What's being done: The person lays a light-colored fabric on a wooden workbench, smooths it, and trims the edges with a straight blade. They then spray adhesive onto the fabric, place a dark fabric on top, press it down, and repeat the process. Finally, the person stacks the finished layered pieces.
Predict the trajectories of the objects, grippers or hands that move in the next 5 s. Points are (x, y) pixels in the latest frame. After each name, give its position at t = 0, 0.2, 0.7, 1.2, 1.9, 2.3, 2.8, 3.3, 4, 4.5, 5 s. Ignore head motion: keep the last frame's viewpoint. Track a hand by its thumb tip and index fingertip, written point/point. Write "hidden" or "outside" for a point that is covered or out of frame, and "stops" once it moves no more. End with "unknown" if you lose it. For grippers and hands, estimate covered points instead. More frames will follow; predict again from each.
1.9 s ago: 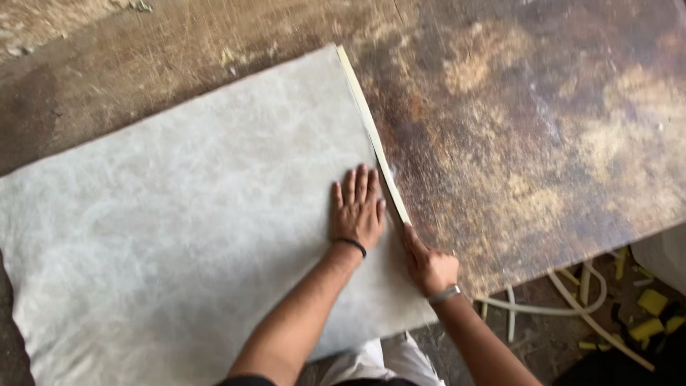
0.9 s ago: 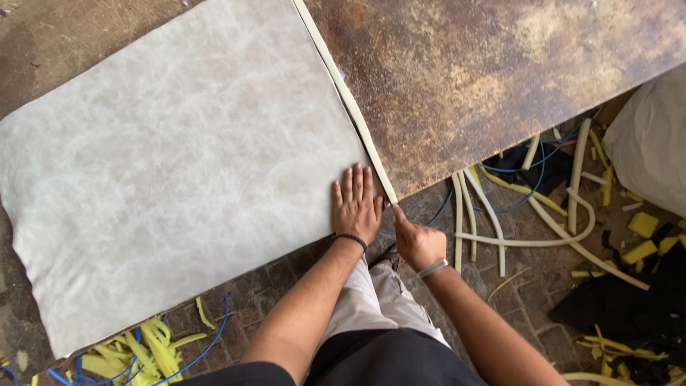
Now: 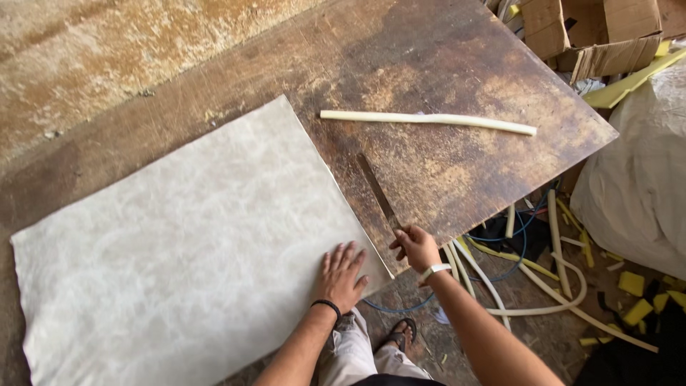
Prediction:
light grey leather-like fabric with dark backing: (193, 252) (193, 252) (193, 252) (193, 252) (193, 252) (193, 252) (221, 244) (265, 234) (301, 210) (302, 190) (302, 190)
long flat metal blade: (381, 196) (372, 162) (421, 127) (525, 141) (293, 207) (166, 256) (3, 322) outside outside outside (13, 313)
long cream foam strip: (429, 119) (429, 119) (429, 95) (658, 239) hidden hidden hidden hidden hidden hidden hidden
left hand: (366, 277)/(363, 250) (337, 252)/(329, 226) (330, 247)/(320, 219) (330, 279)/(312, 249) (250, 344)/(230, 328) (129, 366)/(98, 359) outside (156, 356)/(156, 330) (244, 339)/(241, 330) (121, 383)/(118, 378) (33, 364)/(22, 352)
right hand: (397, 232)/(394, 234) (401, 190)/(396, 194) (439, 161)/(431, 161) (507, 170)/(495, 164) (314, 240)/(314, 235) (205, 282)/(202, 275) (38, 353)/(50, 331) (132, 315)/(149, 299) (325, 231)/(328, 212) (197, 297)/(194, 290) (140, 364)/(139, 309)

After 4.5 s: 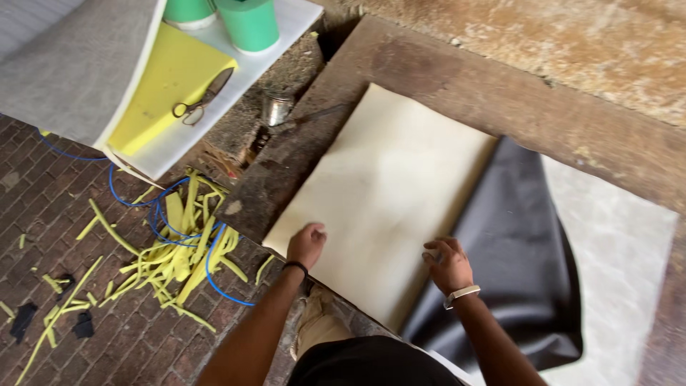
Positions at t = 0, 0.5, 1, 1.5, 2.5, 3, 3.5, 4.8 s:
long flat metal blade: (311, 118) (318, 124) (276, 108) (222, 109) stops
metal spray gun with cup: (273, 116) (273, 116) (273, 116) (273, 116) (279, 128) (275, 127) (276, 119) (290, 129)
blue air hose: (218, 289) (218, 289) (218, 289) (218, 289) (218, 289) hidden hidden (292, 293)
left hand: (325, 235)/(322, 227) (288, 157)/(289, 143) (243, 139)/(245, 140) (264, 148)/(262, 155) (288, 158)/(280, 164) (276, 152)/(277, 158) (280, 148)/(282, 157) (275, 167)/(299, 167)
right hand: (426, 253)/(427, 245) (342, 237)/(371, 203) (345, 238)/(375, 204) (344, 238)/(373, 204) (341, 236)/(370, 203) (341, 236)/(369, 205) (343, 234)/(372, 204) (371, 237)/(374, 224)

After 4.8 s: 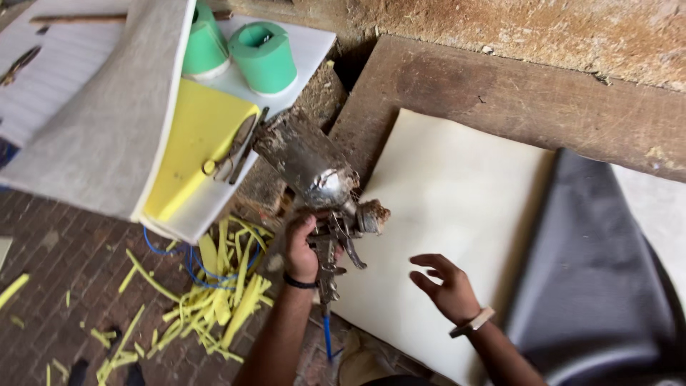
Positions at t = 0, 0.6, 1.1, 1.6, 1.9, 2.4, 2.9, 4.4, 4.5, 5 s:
metal spray gun with cup: (322, 188) (466, 278) (570, 228) (604, 157) (572, 180) (587, 132) (502, 113) (544, 273) (546, 272) (630, 205)
blue air hose: (328, 338) outside outside (488, 348) (498, 358) (477, 327) (446, 311) outside outside (521, 379)
left hand: (305, 222)/(329, 218) (449, 301)/(435, 277) (524, 353)/(483, 303) outside (428, 380)/(413, 385) (412, 373)/(408, 372) (384, 372)/(382, 366) outside/(448, 383) outside/(451, 385) (438, 380)/(431, 371)
right hand: (412, 278)/(411, 263) (478, 367)/(467, 275) (527, 271)/(524, 239) (561, 216)/(560, 204) (544, 218)/(541, 214) (550, 175)/(551, 176) (475, 164)/(480, 163) (556, 322)/(542, 292) (555, 323)/(545, 291) (596, 253)/(594, 239)

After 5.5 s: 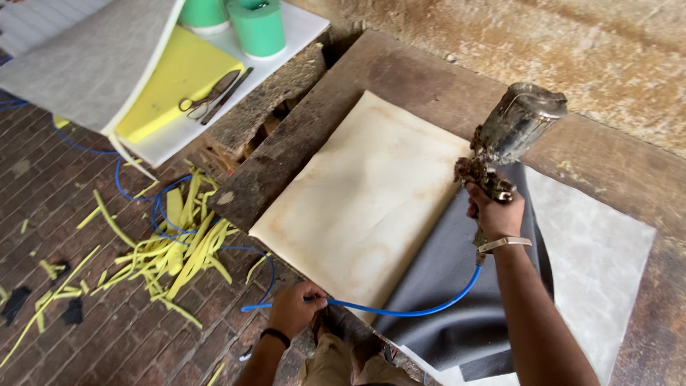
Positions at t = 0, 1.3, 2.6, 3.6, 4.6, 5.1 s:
metal spray gun with cup: (504, 142) (463, 193) (447, 143) (352, 92) (267, 96) (261, 81)
blue air hose: (413, 313) (413, 347) (358, 298) (296, 264) (215, 225) (262, 271)
left hand: (326, 302)/(323, 296) (334, 302)/(330, 293) (274, 253)/(273, 242) (202, 224)/(207, 215) (151, 196)/(158, 193) (216, 186)/(223, 183)
right hand: (471, 187)/(476, 186) (450, 239)/(456, 222) (423, 186)/(427, 192) (338, 136)/(344, 134) (258, 128)/(278, 123) (300, 188)/(302, 184)

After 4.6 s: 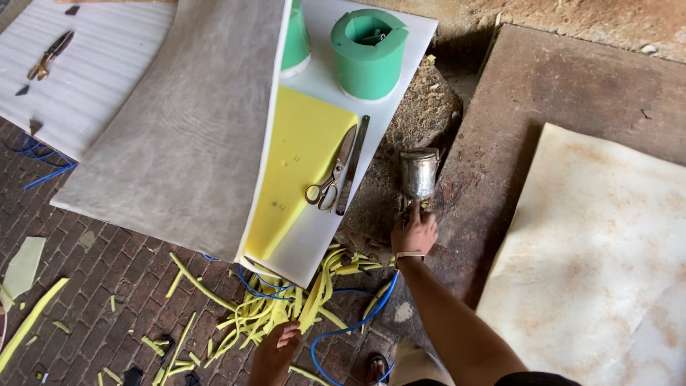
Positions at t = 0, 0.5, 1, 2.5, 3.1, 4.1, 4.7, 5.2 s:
metal spray gun with cup: (418, 182) (414, 168) stops
blue air hose: (348, 328) (348, 368) stops
left hand: (295, 338)/(295, 327) (407, 333)/(408, 321) outside outside (539, 379)/(548, 376) (456, 337)/(449, 332) (453, 336)/(434, 331) outside/(635, 350)
right hand: (396, 215)/(420, 203) (572, 345)/(572, 338) outside outside outside (539, 359)/(538, 329) (474, 349)/(461, 308) outside

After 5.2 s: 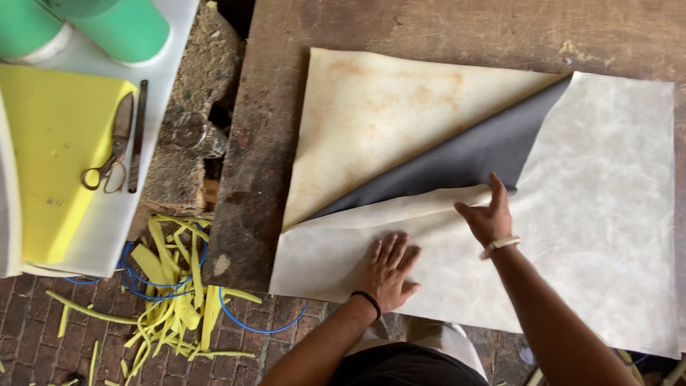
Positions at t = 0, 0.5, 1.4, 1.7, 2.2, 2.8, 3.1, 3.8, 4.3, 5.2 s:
light grey leather-like fabric with dark backing: (504, 209) (501, 222) (477, 208) (477, 220) (479, 229) (461, 219) (449, 203) (444, 196) (458, 196) (458, 196)
left hand: (418, 282)/(414, 242) (448, 268)/(440, 239) (358, 167)/(330, 144) (420, 185)/(410, 159) (401, 133)/(387, 110) (388, 98)/(372, 73) (386, 93)/(372, 64) (354, 48)/(328, 28) (380, 53)/(364, 26) (445, 158)/(443, 126)
right hand: (460, 204)/(493, 174) (487, 229)/(484, 220) (364, 200)/(360, 164) (309, 188)/(312, 143) (369, 179)/(375, 153) (422, 107)/(451, 94) (434, 71)/(459, 48) (438, 63)/(465, 42) (460, 69)/(485, 43) (408, 231)/(426, 201)

